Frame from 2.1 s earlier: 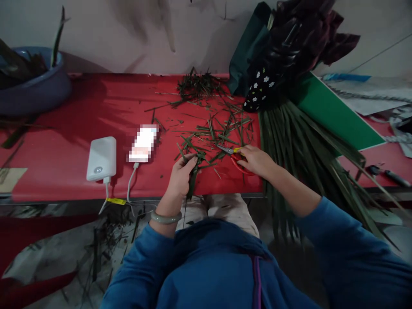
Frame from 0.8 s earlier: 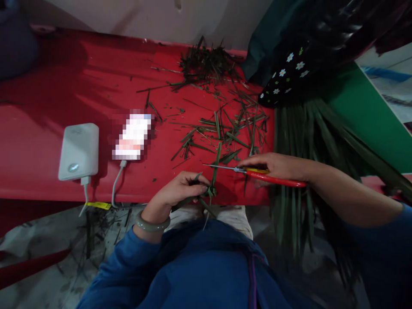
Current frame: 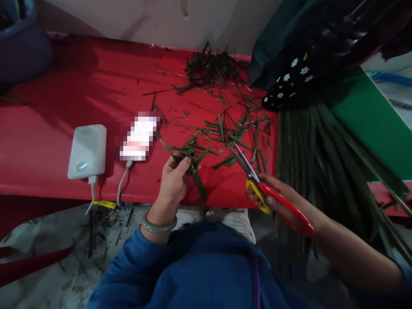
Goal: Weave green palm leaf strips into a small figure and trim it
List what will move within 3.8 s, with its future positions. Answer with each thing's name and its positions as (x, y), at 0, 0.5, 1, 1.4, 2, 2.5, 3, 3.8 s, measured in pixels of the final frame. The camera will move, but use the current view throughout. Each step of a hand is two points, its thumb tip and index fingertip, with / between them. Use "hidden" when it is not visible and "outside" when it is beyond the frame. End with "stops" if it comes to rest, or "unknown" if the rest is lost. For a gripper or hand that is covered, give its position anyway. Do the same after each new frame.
red and yellow handled scissors: (260, 186) (240, 192) (240, 187) (240, 188) (250, 176) (245, 186) (227, 198) (236, 193)
woven green palm leaf figure: (190, 160) (197, 165) (198, 164) (210, 165) (237, 158) (198, 153) (179, 154) (193, 154)
left hand: (189, 158)/(183, 156) (199, 165)/(192, 161) (199, 163)/(193, 160) (208, 164)/(199, 170) (202, 174)/(194, 164) (199, 162)/(202, 159) (175, 155)/(185, 166) (196, 163)/(193, 161)
right hand: (261, 195)/(247, 178) (244, 197)/(237, 198) (241, 193)/(235, 187) (226, 203)/(233, 180) (233, 185)/(244, 171) (236, 203)/(241, 180) (229, 207)/(222, 203) (229, 203)/(230, 181)

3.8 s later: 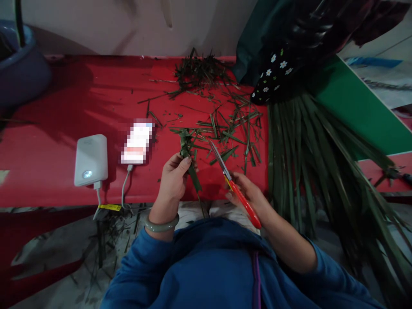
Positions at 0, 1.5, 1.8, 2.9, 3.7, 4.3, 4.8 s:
red and yellow handled scissors: (232, 185) (236, 160) stops
woven green palm leaf figure: (187, 151) (215, 162) (215, 162) (210, 162) (207, 156) stops
left hand: (190, 159)/(188, 158) (214, 169)/(214, 167) (212, 168)/(213, 163) (209, 166)/(209, 162) stops
right hand: (225, 193)/(225, 173) (221, 164)/(220, 173) (221, 161)/(220, 168) (213, 174)/(214, 173) stops

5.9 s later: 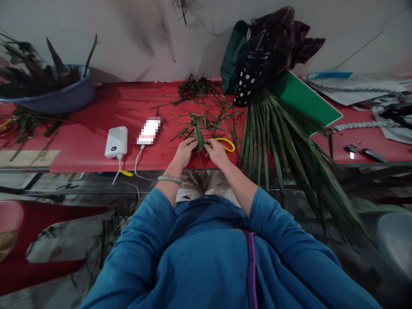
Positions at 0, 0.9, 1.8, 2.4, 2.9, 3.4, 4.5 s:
right hand: (204, 146)/(202, 145) (204, 146)/(202, 145) (204, 146)/(203, 145) (204, 146)/(202, 145) (203, 146)/(202, 145) (204, 146)/(203, 146) (221, 180)/(220, 178)

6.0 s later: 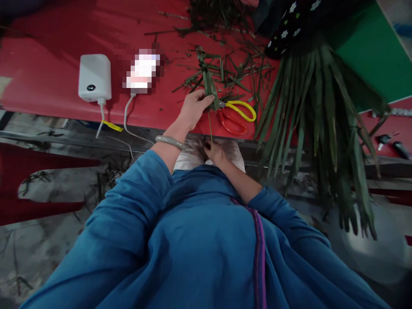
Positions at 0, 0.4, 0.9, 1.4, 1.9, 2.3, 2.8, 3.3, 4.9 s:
right hand: (204, 147)/(203, 144) (182, 168)/(175, 165) unknown

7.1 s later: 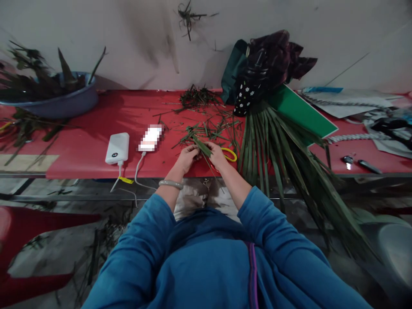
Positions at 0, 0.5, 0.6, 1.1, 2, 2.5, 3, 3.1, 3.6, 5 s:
woven green palm leaf figure: (201, 146) (206, 147) (204, 147) (197, 150) (200, 152) (198, 152) (198, 150) (198, 150) (199, 153) (200, 156)
right hand: (201, 147)/(200, 146) (204, 146)/(205, 148) (204, 148)/(204, 149) (199, 152)/(200, 155) (204, 146)/(204, 149) (204, 146)/(203, 148) (204, 146)/(204, 148) (205, 146)/(204, 148) (208, 142)/(210, 140) (204, 148)/(203, 149)

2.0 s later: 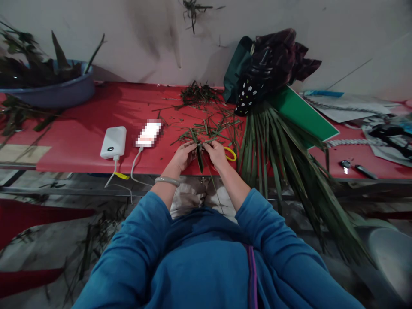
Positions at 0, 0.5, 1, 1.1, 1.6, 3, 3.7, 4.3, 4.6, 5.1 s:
right hand: (204, 144)/(204, 147) (203, 144)/(203, 146) (204, 144)/(203, 146) (204, 144)/(204, 146) (208, 140)/(210, 139) (204, 146)/(202, 147) stops

